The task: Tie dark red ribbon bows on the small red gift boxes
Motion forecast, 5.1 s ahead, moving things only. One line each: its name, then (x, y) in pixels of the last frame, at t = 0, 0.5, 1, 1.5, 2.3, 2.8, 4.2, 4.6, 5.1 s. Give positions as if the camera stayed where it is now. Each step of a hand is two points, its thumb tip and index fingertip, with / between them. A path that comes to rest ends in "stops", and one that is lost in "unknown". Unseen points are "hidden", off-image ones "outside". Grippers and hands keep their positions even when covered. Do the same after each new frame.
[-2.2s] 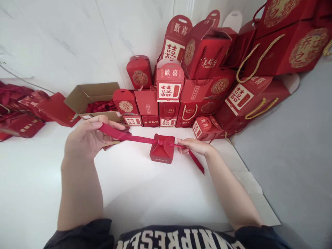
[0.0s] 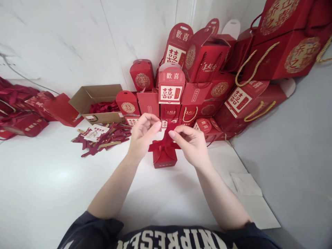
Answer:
small red gift box: (164, 155) (165, 156) (165, 164) (168, 162) (170, 159) (167, 146) (174, 161) stops
dark red ribbon: (164, 140) (177, 130) (178, 132) (181, 134) (183, 136) (180, 134) (173, 147) (181, 145) (177, 144)
left hand: (160, 124)/(159, 123) (168, 155)/(177, 140) (165, 158)/(175, 154) (172, 164)/(171, 150) (173, 158)/(173, 157) (168, 143)/(167, 143) (177, 158)/(177, 155) stops
right hand: (171, 133)/(172, 137) (191, 112)/(191, 119) (195, 108)/(195, 113) (196, 110)/(197, 115) (195, 128)/(196, 134) (196, 129)/(197, 136) (174, 151)/(173, 149) (188, 136)/(187, 137) (175, 146)/(172, 145)

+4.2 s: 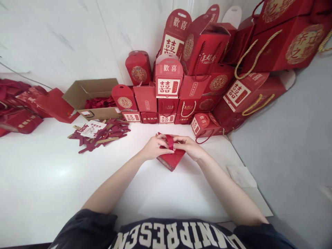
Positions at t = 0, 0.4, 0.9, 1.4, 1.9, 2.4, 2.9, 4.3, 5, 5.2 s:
dark red ribbon: (171, 142) (179, 140) (174, 139) (179, 140) (165, 155) (168, 151) (170, 153) (172, 149) stops
left hand: (174, 153)/(174, 150) (174, 153)/(172, 153) (173, 153)/(173, 152) (173, 148)/(175, 149) (174, 149)/(174, 152) (172, 153)/(171, 154) (171, 153)/(172, 154) (166, 151)/(171, 150) stops
right hand: (171, 146)/(170, 144) (186, 131)/(185, 132) (172, 141)/(169, 140) (190, 134)/(189, 139) (154, 171)/(157, 176) (174, 142)/(172, 146) (179, 154)/(181, 156) (177, 144)/(172, 144) (176, 148)/(171, 146) (177, 145)/(172, 144)

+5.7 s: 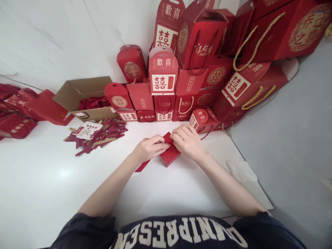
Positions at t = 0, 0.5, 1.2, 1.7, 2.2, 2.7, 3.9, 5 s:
left hand: (165, 148)/(168, 147) (166, 151)/(170, 149) (168, 151)/(173, 147) (163, 150)/(161, 144) (161, 151)/(154, 156) (156, 152)/(153, 159) (167, 153)/(169, 147) (165, 149)/(159, 149)
right hand: (175, 138)/(170, 139) (189, 152)/(184, 139) (179, 145)/(178, 139) (185, 144)/(185, 138) (178, 148)/(183, 152) (179, 151)/(183, 155) (174, 150)/(166, 149) (168, 151)/(168, 148)

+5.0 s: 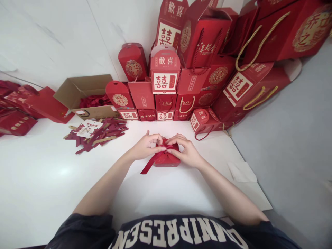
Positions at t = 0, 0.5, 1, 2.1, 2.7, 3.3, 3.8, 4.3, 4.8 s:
dark red ribbon: (165, 149) (166, 151) (167, 150) (172, 153) (172, 153) (172, 155) (170, 153) stops
left hand: (165, 148)/(159, 148) (168, 149)/(161, 147) (165, 151)/(169, 148) (168, 154)/(169, 154) (167, 152)/(168, 154) (167, 151)/(162, 151) (162, 150)/(160, 151) (160, 150)/(163, 147) (159, 152)/(166, 153)
right hand: (169, 151)/(168, 147) (173, 151)/(170, 153) (171, 151)/(170, 153) (172, 151)/(172, 153) (172, 152)/(171, 152) (172, 153)/(174, 153) (180, 149)/(184, 152) (181, 144)/(178, 143) (177, 150)/(178, 151)

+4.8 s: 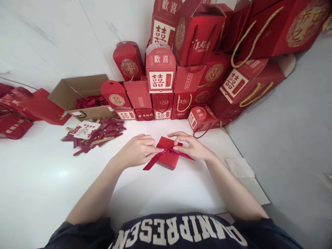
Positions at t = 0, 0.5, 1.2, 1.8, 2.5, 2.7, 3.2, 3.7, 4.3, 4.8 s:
dark red ribbon: (168, 149) (167, 149) (166, 149) (168, 150) (169, 156) (169, 152) (169, 149) (171, 149) (170, 151) (170, 156)
left hand: (157, 151)/(164, 152) (157, 150)/(160, 148) (160, 142)/(153, 148) (163, 147)/(153, 152) (164, 146)/(154, 153) (163, 145)/(153, 152) (164, 145)/(153, 150) (168, 148)/(155, 151) (169, 150)/(159, 151) (167, 161)/(156, 155)
right hand: (175, 148)/(176, 149) (175, 147)/(175, 151) (174, 146)/(178, 152) (176, 142)/(180, 149) (183, 143)/(188, 158) (181, 153)/(184, 165) (185, 154)/(186, 163) (160, 174)/(157, 159) (158, 176)/(152, 174) (174, 139)/(175, 146)

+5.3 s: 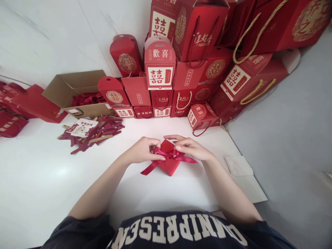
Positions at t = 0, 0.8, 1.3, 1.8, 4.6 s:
left hand: (166, 160)/(155, 154) (162, 150)/(151, 153) (161, 148)/(149, 151) (160, 146)/(149, 152) (78, 125)/(72, 122)
right hand: (176, 148)/(176, 156) (175, 145)/(180, 152) (176, 145)/(181, 152) (183, 143)/(186, 159) (172, 154)/(169, 154)

